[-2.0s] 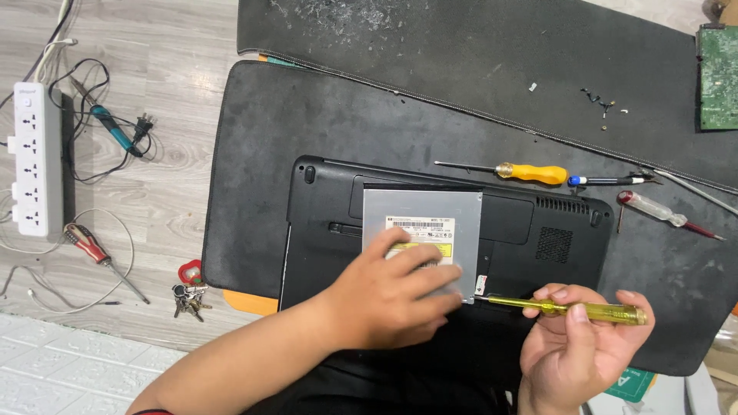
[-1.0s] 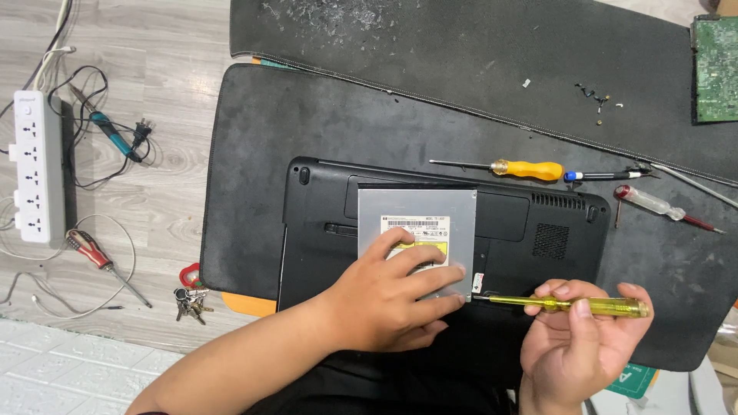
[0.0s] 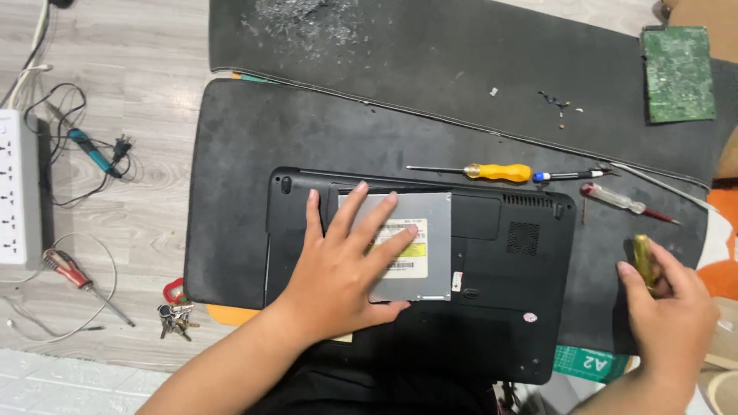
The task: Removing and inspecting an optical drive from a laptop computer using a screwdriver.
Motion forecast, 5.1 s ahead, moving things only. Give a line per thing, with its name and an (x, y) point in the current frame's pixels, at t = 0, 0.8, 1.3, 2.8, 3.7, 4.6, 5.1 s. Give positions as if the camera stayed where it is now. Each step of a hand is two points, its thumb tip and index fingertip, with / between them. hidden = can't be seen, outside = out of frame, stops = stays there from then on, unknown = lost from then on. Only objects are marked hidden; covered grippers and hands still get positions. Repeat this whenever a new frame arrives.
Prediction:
silver optical drive: (394, 246) (394, 248) (398, 260) (407, 289) (409, 281) stops
translucent yellow-green screwdriver: (643, 263) (628, 253) (613, 244) stops
clear and red tester screwdriver: (626, 203) (625, 204) (697, 217) hidden (612, 201) stops
black precision screwdriver with blue cap: (570, 175) (570, 175) (570, 175) (594, 173) (519, 231) (516, 232) (514, 235)
left hand: (399, 306)/(414, 231) (401, 303)/(405, 213) (397, 318)/(410, 219) (404, 322)/(420, 248) (405, 314)/(424, 242) stops
right hand: (626, 272)/(652, 248) (607, 213)/(622, 189) (721, 221)/(701, 200) (591, 183)/(597, 170) (511, 236)/(549, 216) (510, 236)/(545, 220) (507, 239)/(541, 231)

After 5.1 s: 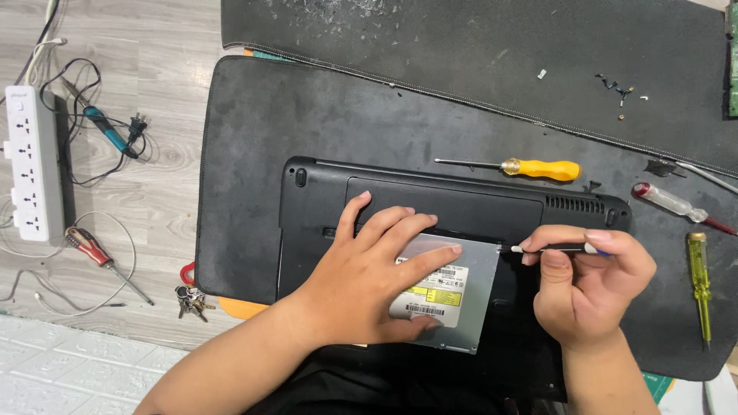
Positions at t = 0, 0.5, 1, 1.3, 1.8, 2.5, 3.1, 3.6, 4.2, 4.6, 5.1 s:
silver optical drive: (437, 290) (438, 290) (440, 292) (439, 292) (439, 293) (440, 290) (440, 291) (441, 290) (411, 287) stops
black precision screwdriver with blue cap: (559, 248) (541, 260) (523, 256) (526, 255) (536, 256) (542, 260) (521, 258) (528, 256) (533, 268) (524, 265) (513, 260)
left hand: (427, 327)/(453, 251) (425, 328)/(453, 251) (425, 328)/(454, 253) (423, 328)/(453, 254) (423, 328)/(452, 253) (424, 325)/(453, 253) (425, 326)/(453, 253) (426, 323)/(453, 251) (502, 274)/(504, 278) (479, 262)/(503, 264) (474, 258)/(500, 267)
right hand: (549, 249)/(593, 245) (527, 277)/(535, 264) (550, 302)/(519, 266) (543, 261)/(542, 242) (532, 260)/(548, 220) (539, 277)/(552, 264) (533, 286)/(529, 253) (569, 285)/(545, 270) (521, 287)/(530, 257) (501, 265)/(498, 257) (493, 286)/(494, 280)

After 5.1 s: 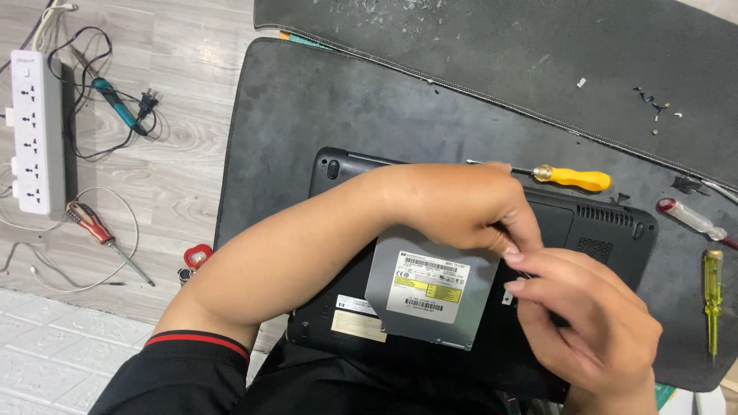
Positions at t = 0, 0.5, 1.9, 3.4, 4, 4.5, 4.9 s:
black precision screwdriver with blue cap: (544, 267) (534, 262) (555, 261) (574, 236) (603, 249) (603, 244) (614, 243)
left hand: (502, 263)/(529, 273) (505, 276)/(517, 265) (509, 254)/(529, 266) (478, 252)/(554, 236) (498, 275)/(534, 251) (506, 295)/(544, 267) (507, 293)/(544, 272)
right hand: (518, 291)/(522, 286) (537, 275)/(535, 275) (552, 266)/(548, 246) (582, 240)/(612, 197) (612, 248)/(648, 210) (610, 240)/(644, 209) (623, 238)/(659, 206)

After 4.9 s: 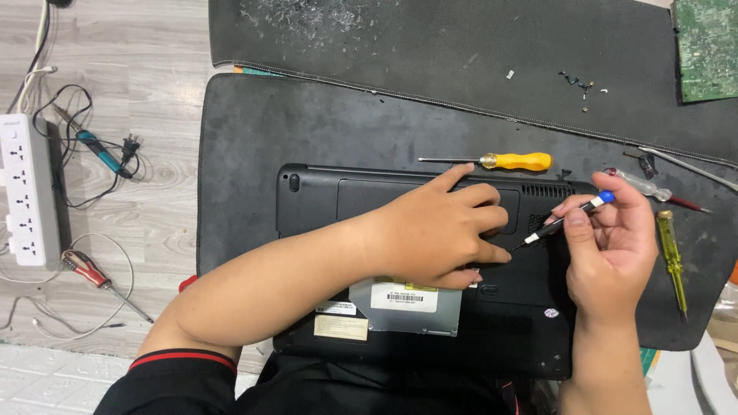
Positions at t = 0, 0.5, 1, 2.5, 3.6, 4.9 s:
silver optical drive: (408, 277) (408, 277) (409, 278) (411, 248) (412, 249) (406, 246)
black precision screwdriver with blue cap: (565, 220) (565, 224) (561, 297) (504, 306) (502, 306) (577, 269)
left hand: (471, 278)/(501, 254) (463, 229)/(495, 225) (449, 238)/(469, 227) (453, 282)/(455, 265) (456, 281)/(456, 263) (447, 269)/(459, 261)
right hand: (572, 214)/(599, 181) (574, 214)/(602, 182) (571, 294)/(607, 261) (503, 309)/(535, 297) (503, 307)/(527, 298) (591, 263)/(624, 256)

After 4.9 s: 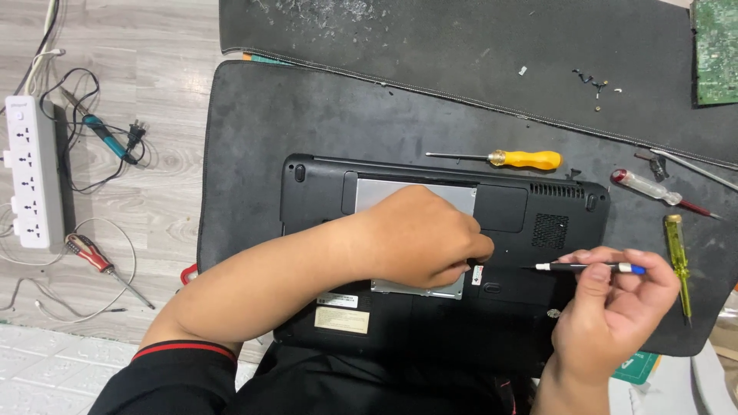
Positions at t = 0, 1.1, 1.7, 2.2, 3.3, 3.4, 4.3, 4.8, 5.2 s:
silver optical drive: (413, 240) (413, 240) (413, 240) (410, 242) (400, 310) (394, 310) (416, 362) (415, 377) (416, 371)
black precision screwdriver with blue cap: (585, 267) (562, 301) (545, 309) (568, 313) (509, 396) (511, 394) (510, 386) (499, 379) (502, 378)
left hand: (454, 264)/(466, 256) (454, 262)/(467, 256) (453, 262)/(465, 256) (438, 281)/(467, 261) (387, 376)/(448, 313) (396, 371)/(446, 309) (396, 334)/(396, 288) (406, 375)/(386, 364) (409, 371)/(381, 367)
right hand: (599, 262)/(633, 255) (540, 278)/(537, 247) (548, 293)/(520, 256) (543, 284)/(540, 265) (458, 389)/(463, 368) (460, 393)/(470, 372) (465, 381)/(485, 388) (465, 377)/(435, 358) (462, 368)/(438, 352)

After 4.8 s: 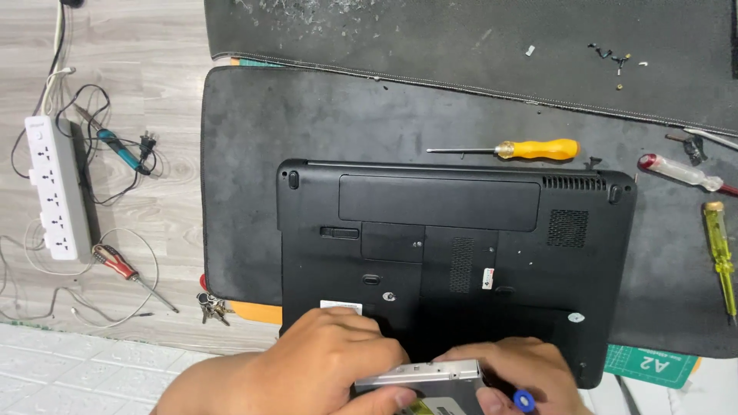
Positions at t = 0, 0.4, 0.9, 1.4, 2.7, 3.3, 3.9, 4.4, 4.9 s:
silver optical drive: (421, 394) (421, 388) (428, 375) (377, 299) (387, 268) stops
black precision screwdriver with blue cap: (515, 394) (519, 395) (508, 349) (566, 346) (503, 317) hidden hidden hidden hidden
left hand: (407, 395)/(388, 381) (411, 391)/(383, 384) (398, 367)/(378, 365) (357, 277)/(340, 285) (419, 332)/(440, 277) stops
right hand: (476, 393)/(446, 369) (473, 383)/(448, 364) (476, 351)/(441, 328) (586, 355)/(548, 325) (486, 323)/(521, 323) (486, 328)/(478, 320) (467, 320)/(463, 310) (461, 323)/(460, 289) (488, 326)/(467, 296)

